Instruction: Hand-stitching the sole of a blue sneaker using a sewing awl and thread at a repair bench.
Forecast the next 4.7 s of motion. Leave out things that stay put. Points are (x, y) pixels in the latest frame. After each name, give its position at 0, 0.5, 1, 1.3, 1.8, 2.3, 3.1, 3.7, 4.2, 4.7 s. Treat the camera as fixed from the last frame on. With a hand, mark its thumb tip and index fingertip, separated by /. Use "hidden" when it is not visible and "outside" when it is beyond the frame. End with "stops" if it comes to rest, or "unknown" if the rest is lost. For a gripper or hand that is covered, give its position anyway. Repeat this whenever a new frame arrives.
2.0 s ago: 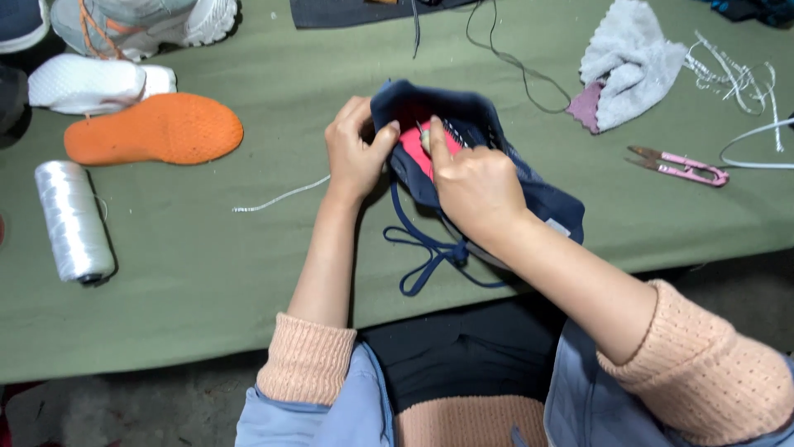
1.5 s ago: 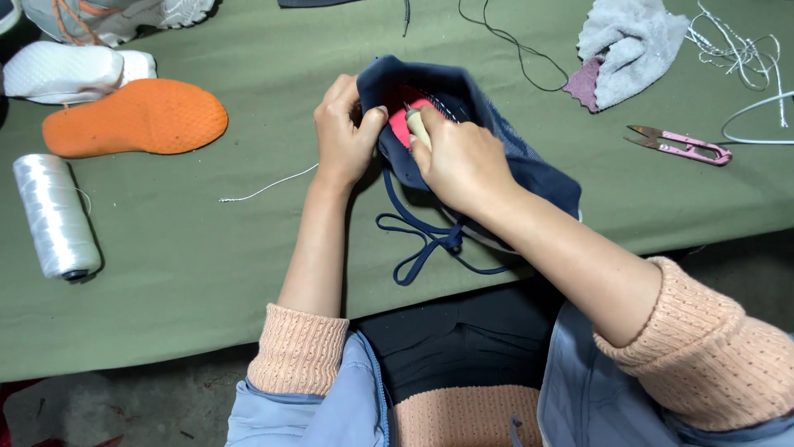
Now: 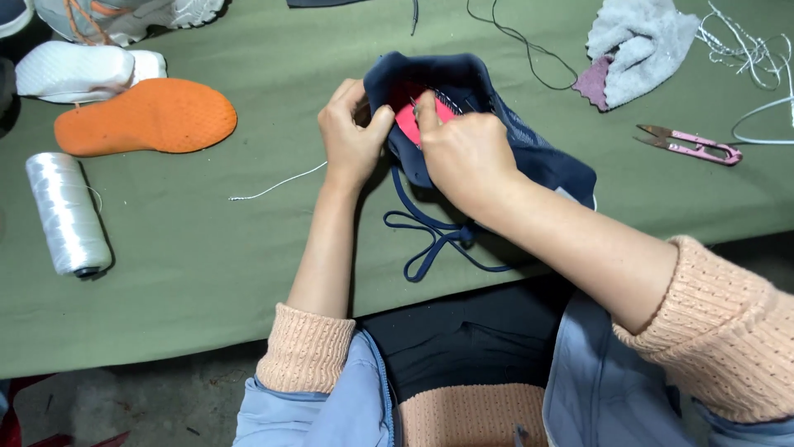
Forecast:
blue knit sneaker: (490, 147) (495, 137) (496, 135) (492, 143) (489, 143) (463, 134) (435, 186) (440, 173) (451, 169) (455, 171)
wooden-handled sewing awl: (419, 118) (415, 110) (416, 110) (417, 115) (418, 110) (429, 138) (418, 162) (410, 179) (405, 166) (401, 166)
strand of white thread: (280, 183) (280, 183) (280, 183) (280, 183) (280, 183) (280, 183) (251, 194) (259, 197) (263, 204) (270, 204)
left hand: (380, 112)/(388, 104) (377, 111)/(381, 112) (377, 111)/(377, 114) (381, 114)/(385, 107) (383, 113)/(388, 106) (350, 141)/(342, 93) (315, 142)/(337, 133) (315, 138)/(323, 151) (331, 152)/(335, 167) (338, 148)/(332, 171)
right hand: (451, 137)/(430, 91) (421, 122)/(429, 123) (418, 120)/(426, 123) (447, 124)/(424, 87) (449, 129)/(427, 87) (426, 138)/(430, 105) (456, 214)/(457, 205) (407, 178)/(410, 152) (408, 171)/(407, 142) (393, 179)/(400, 155)

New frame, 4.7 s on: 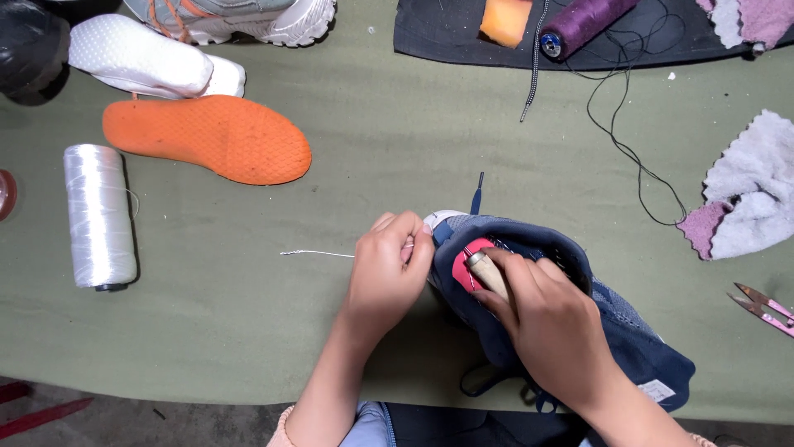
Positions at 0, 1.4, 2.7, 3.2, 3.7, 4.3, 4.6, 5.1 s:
blue knit sneaker: (552, 304) (556, 343) (582, 328) (576, 309) (557, 279) (566, 273) stops
wooden-handled sewing awl: (488, 272) hidden (505, 273) (512, 247) (509, 225) (507, 224) (505, 226) (516, 232)
strand of white thread: (320, 252) (371, 264) (367, 296) (388, 304) stops
left hand: (421, 231)/(409, 257) (451, 301)/(447, 276) (474, 226)/(473, 241) (518, 222)/(492, 191) (480, 189)/(486, 169) (482, 186)/(498, 170) (487, 184)/(500, 173) (486, 191)/(505, 170)
right hand: (475, 285)/(488, 258) (533, 363)/(546, 362) (500, 288)/(513, 256) (511, 259)/(518, 237) (512, 241)/(515, 207) (508, 238)/(516, 203) (507, 241)/(518, 207) (516, 248)/(524, 212)

